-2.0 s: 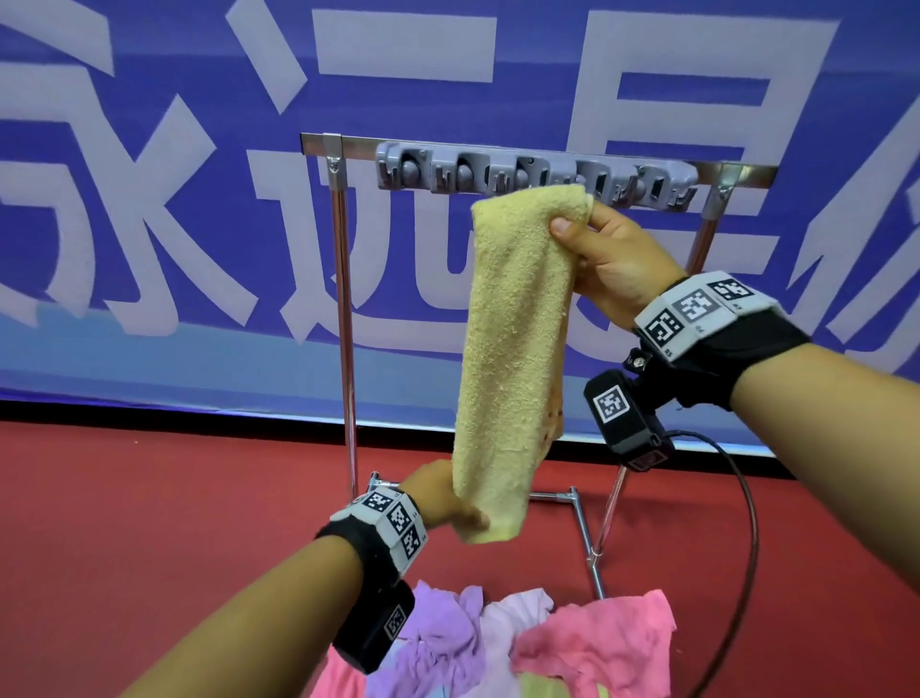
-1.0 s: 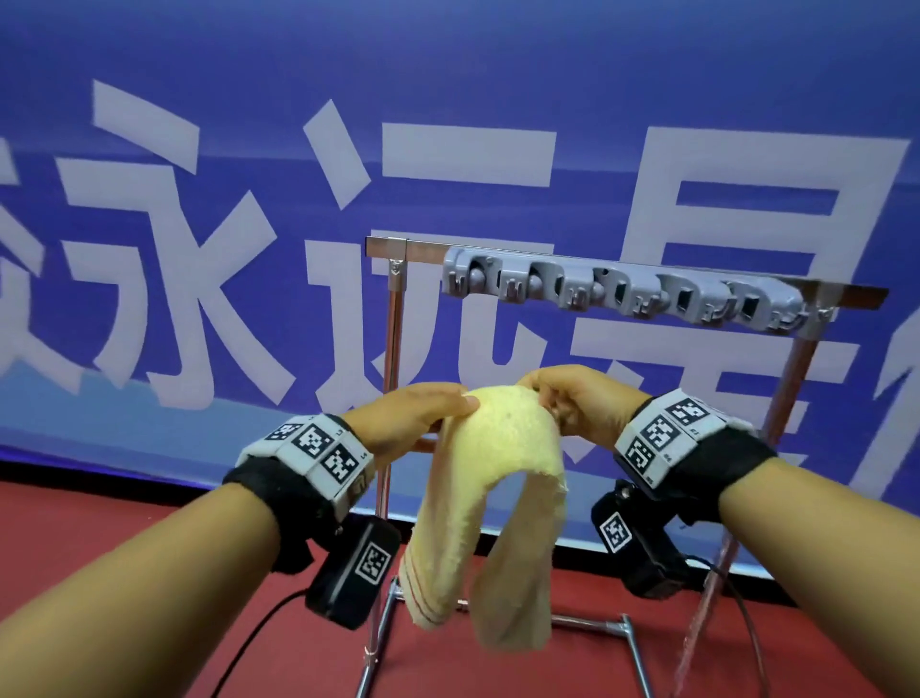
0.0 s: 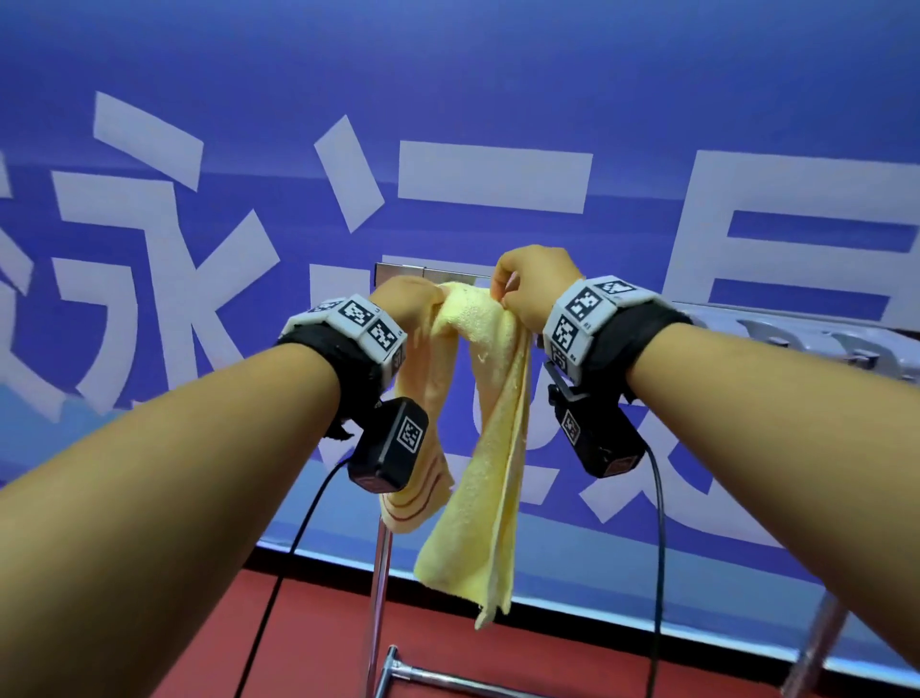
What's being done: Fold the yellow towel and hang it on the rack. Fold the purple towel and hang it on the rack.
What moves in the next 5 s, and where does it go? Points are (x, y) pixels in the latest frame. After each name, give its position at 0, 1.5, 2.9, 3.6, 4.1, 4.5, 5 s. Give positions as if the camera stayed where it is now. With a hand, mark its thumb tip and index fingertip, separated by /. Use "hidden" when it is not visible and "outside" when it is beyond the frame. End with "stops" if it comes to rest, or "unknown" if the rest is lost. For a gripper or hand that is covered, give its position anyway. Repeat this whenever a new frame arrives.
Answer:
yellow towel: (489, 439) (478, 463) (469, 465) (499, 524) stops
left hand: (452, 303)/(447, 298) (452, 377)/(455, 373) (465, 524)/(461, 487) outside outside outside outside
right hand: (517, 288)/(494, 294) (520, 359)/(510, 357) (472, 540)/(466, 502) outside outside outside outside

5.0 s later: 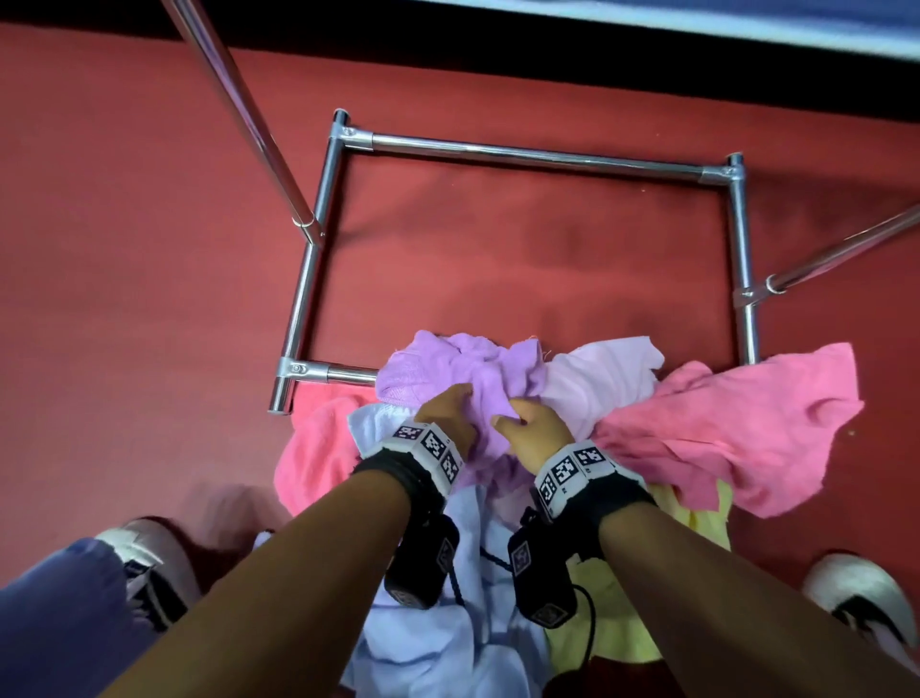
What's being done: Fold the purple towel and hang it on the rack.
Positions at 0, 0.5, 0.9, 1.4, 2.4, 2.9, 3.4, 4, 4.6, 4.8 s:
purple towel: (474, 381) (545, 489) hidden hidden hidden hidden hidden hidden hidden hidden
left hand: (470, 428)/(465, 391) (528, 361)/(469, 381) unknown
right hand: (500, 418)/(499, 425) (589, 446)/(580, 385) unknown

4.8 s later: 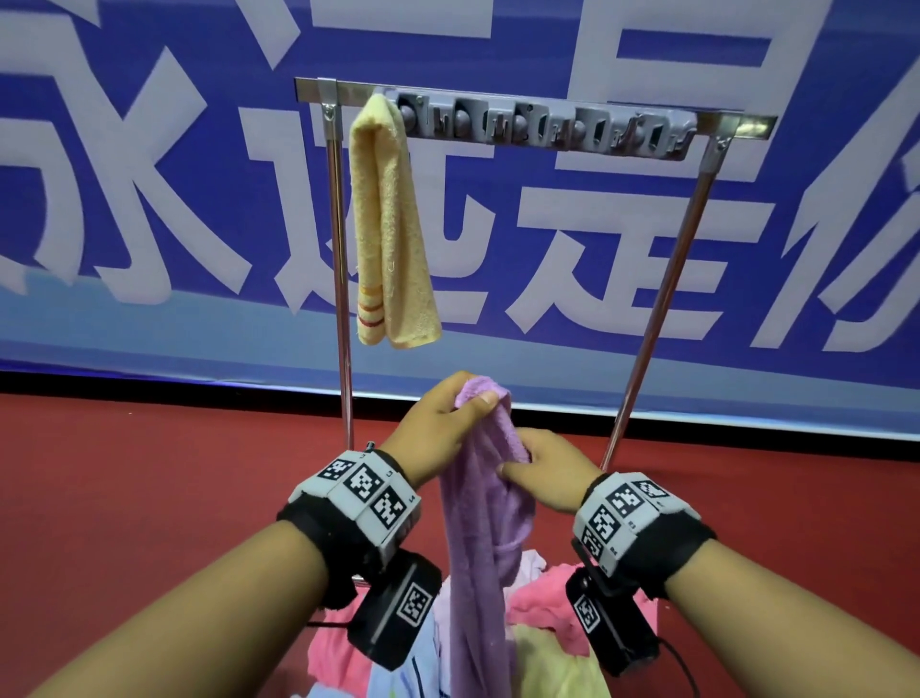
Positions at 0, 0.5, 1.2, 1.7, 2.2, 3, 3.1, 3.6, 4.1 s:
purple towel: (484, 533) (484, 540) (486, 487) (484, 413) (510, 417) (504, 481) (502, 481) (513, 449) (515, 442)
left hand: (495, 390)/(502, 399) (464, 422)/(459, 419) (382, 296)/(401, 301) (330, 183)/(342, 201) (357, 248)/(365, 259) (512, 333)/(511, 328) (512, 337)/(509, 329) (474, 387)/(480, 354) (459, 307)/(432, 330)
right hand: (500, 468)/(492, 459) (556, 441)/(537, 451) (576, 404)/(601, 409) (657, 239)/(642, 247) (660, 245)/(654, 258) (513, 319)/(507, 327) (495, 314)/(500, 335) (532, 310)/(519, 303) (580, 294)/(567, 286)

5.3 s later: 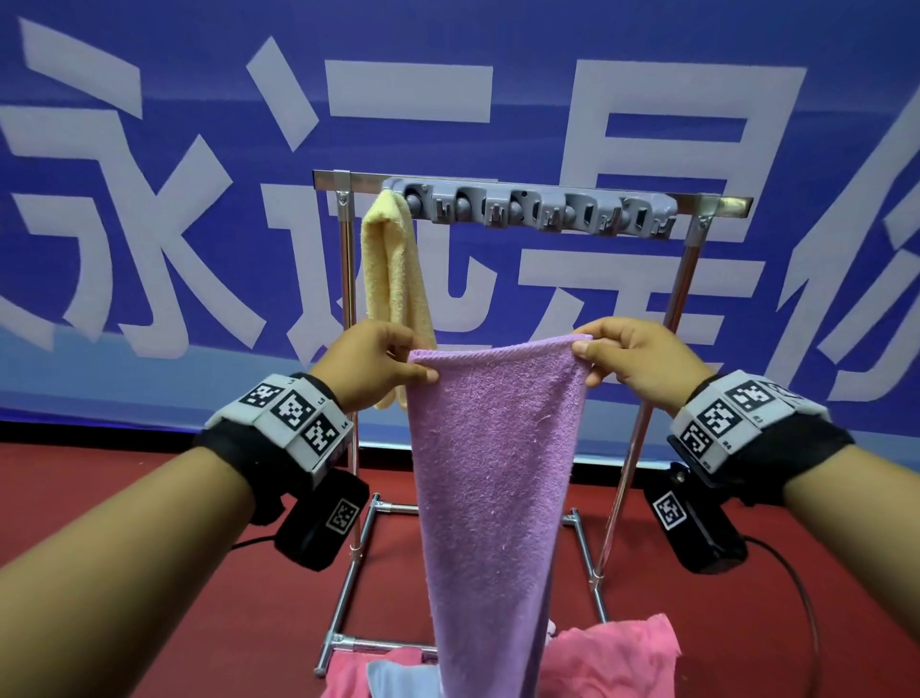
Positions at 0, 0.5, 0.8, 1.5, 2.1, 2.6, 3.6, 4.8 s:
purple towel: (493, 511) (502, 542) (492, 557) (489, 551) (507, 528) (500, 496) (500, 494) (483, 528)
left hand: (438, 371)/(438, 366) (464, 405)/(447, 401) (488, 425)/(482, 422) (478, 438)/(481, 407) (485, 401)/(479, 394) (500, 339)/(479, 338) (502, 338)/(511, 348) (481, 386)/(503, 397)
right hand: (577, 344)/(565, 346) (550, 397)/(551, 416) (508, 425)/(510, 430) (505, 430)/(505, 419) (525, 402)/(522, 384) (534, 343)/(533, 331) (517, 441)/(510, 437) (529, 438)/(516, 438)

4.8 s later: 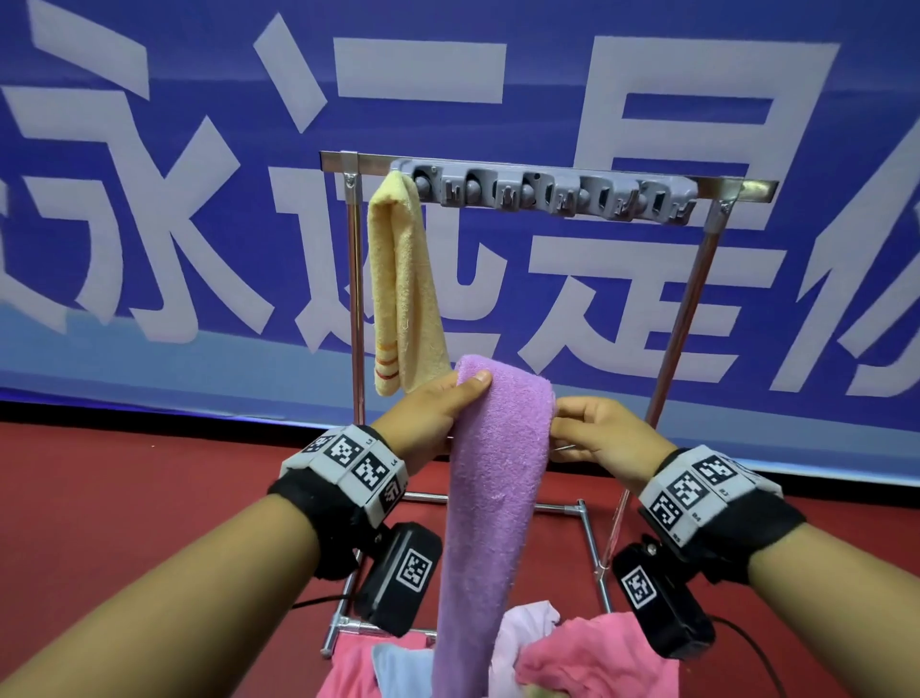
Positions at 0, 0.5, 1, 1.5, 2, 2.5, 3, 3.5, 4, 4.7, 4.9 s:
left hand: (489, 373)/(511, 385) (480, 368)/(497, 376) (483, 377)/(503, 393) (474, 349)/(487, 364) (482, 428)/(498, 437) (483, 389)/(506, 405) (483, 402)/(499, 409) (481, 393)/(489, 399) (488, 409)/(492, 398) (484, 398)/(497, 401) (481, 418)/(495, 422)
right hand: (538, 428)/(524, 427) (534, 406)/(537, 411) (534, 410)/(539, 415) (518, 436)/(505, 443) (524, 382)/(502, 390) (529, 437)/(508, 430) (523, 438)/(506, 443) (530, 440)/(539, 436) (525, 424)/(530, 435) (505, 432)/(494, 440) (504, 411)/(490, 417)

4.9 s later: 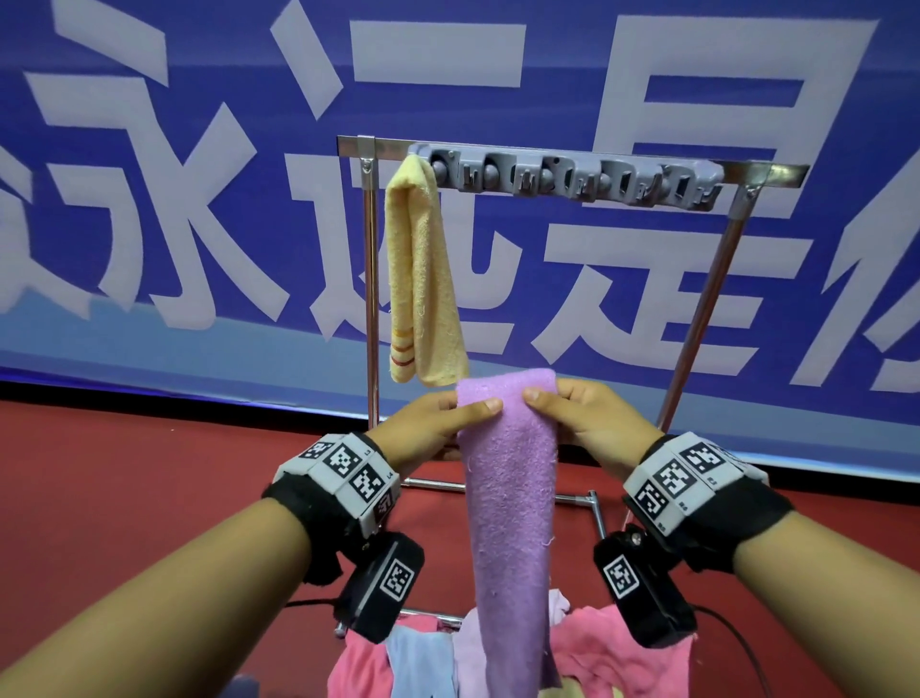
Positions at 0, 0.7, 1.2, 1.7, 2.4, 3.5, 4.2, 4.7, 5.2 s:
purple towel: (510, 518) (495, 510) (497, 510) (510, 501) (497, 500) (519, 518) (496, 515) (506, 512) (509, 517)
left hand: (499, 403)/(513, 408) (498, 382)/(522, 386) (488, 380)/(511, 380) (474, 374)/(493, 375) (498, 400)/(500, 366) (502, 414)/(518, 428) (499, 380)/(519, 393) (494, 395)/(496, 402) (506, 395)/(518, 402)
right hand: (522, 396)/(508, 402) (555, 419)/(526, 421) (535, 436)/(523, 430) (549, 424)/(548, 418) (532, 415)/(548, 419) (533, 396)/(513, 397) (533, 438)/(520, 439) (558, 440)/(546, 434) (542, 471)/(533, 464)

